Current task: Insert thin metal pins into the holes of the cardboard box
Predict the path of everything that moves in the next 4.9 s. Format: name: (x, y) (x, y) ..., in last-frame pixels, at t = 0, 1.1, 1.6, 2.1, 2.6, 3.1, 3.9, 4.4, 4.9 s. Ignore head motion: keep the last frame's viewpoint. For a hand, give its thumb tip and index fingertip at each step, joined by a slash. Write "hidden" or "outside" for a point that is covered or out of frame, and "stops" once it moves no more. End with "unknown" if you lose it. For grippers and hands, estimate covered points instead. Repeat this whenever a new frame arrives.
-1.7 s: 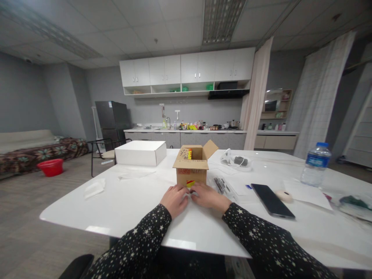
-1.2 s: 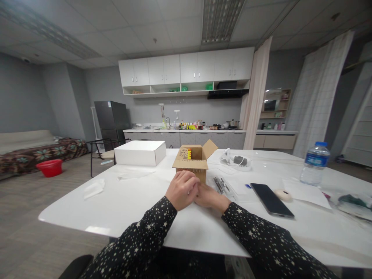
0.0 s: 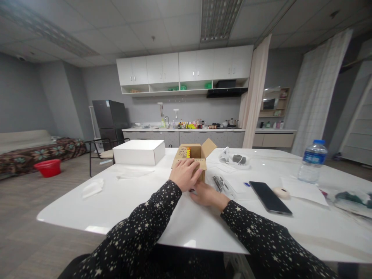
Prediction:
left hand: (201, 170)/(200, 166) (195, 164)/(195, 165) (193, 163)/(195, 163) (192, 161)/(197, 161) (192, 159)/(197, 160) (194, 161)/(199, 161) (193, 158)/(196, 155) stops

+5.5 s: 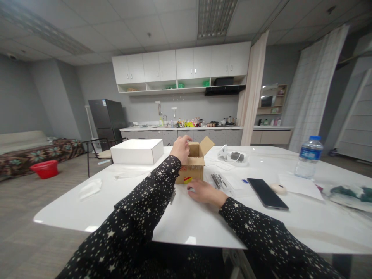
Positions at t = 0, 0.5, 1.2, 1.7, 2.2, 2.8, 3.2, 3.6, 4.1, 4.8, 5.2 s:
left hand: (186, 144)/(192, 142) (188, 155)/(195, 153) (181, 194)/(193, 192) (181, 199)/(190, 199) (180, 201)/(187, 202) (180, 201)/(186, 202) (181, 200)/(186, 201) (183, 194)/(188, 194) (189, 184)/(192, 184) (195, 172)/(197, 168) (198, 171)/(197, 165)

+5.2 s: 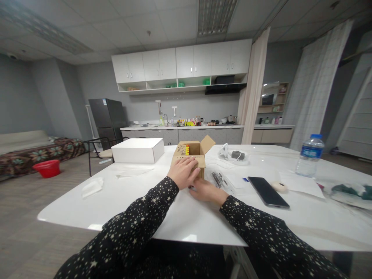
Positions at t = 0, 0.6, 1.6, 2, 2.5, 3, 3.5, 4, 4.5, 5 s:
left hand: (199, 169)/(198, 163) (200, 166)/(198, 163) (195, 158)/(198, 159) (195, 157)/(198, 158) (195, 157)/(198, 157) (193, 157)/(198, 157) (193, 156)/(197, 156) (192, 153)/(198, 152) (192, 152)/(198, 150) (191, 148)/(196, 148)

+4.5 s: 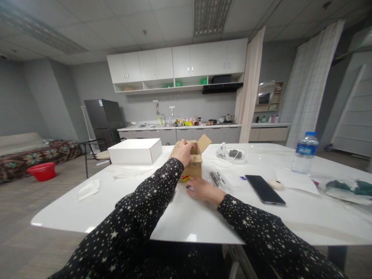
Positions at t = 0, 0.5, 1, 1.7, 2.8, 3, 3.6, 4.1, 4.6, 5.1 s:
left hand: (188, 151)/(194, 149) (187, 147)/(192, 147) (189, 142)/(195, 141) (191, 163)/(198, 163) (182, 189)/(190, 187) (181, 193)/(191, 190) (182, 196)/(190, 192) (180, 197)/(187, 195) (177, 195)/(179, 192) (173, 196)/(178, 192)

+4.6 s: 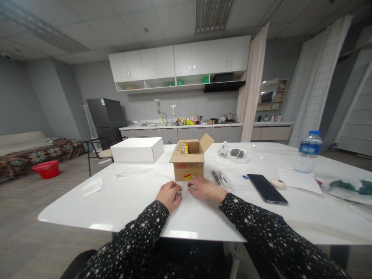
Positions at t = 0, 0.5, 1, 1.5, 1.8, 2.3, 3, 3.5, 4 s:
left hand: (179, 194)/(182, 191) (176, 195)/(181, 191) (178, 193)/(179, 189) (179, 196)/(173, 184) (179, 197)/(172, 184) (173, 201)/(169, 182) (174, 200)/(172, 182) (179, 173)/(177, 178) (190, 158)/(192, 157)

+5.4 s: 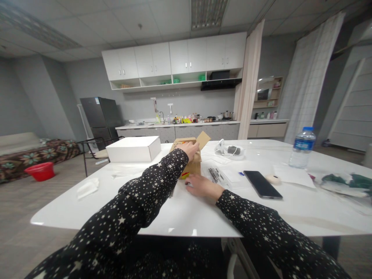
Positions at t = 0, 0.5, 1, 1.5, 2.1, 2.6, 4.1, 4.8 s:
left hand: (192, 152)/(196, 150) (193, 152)/(196, 149) (193, 151)/(195, 146) (190, 147)/(194, 144) (191, 139)/(196, 137) (188, 170)/(193, 168) (179, 193)/(180, 192) (182, 182)/(183, 182)

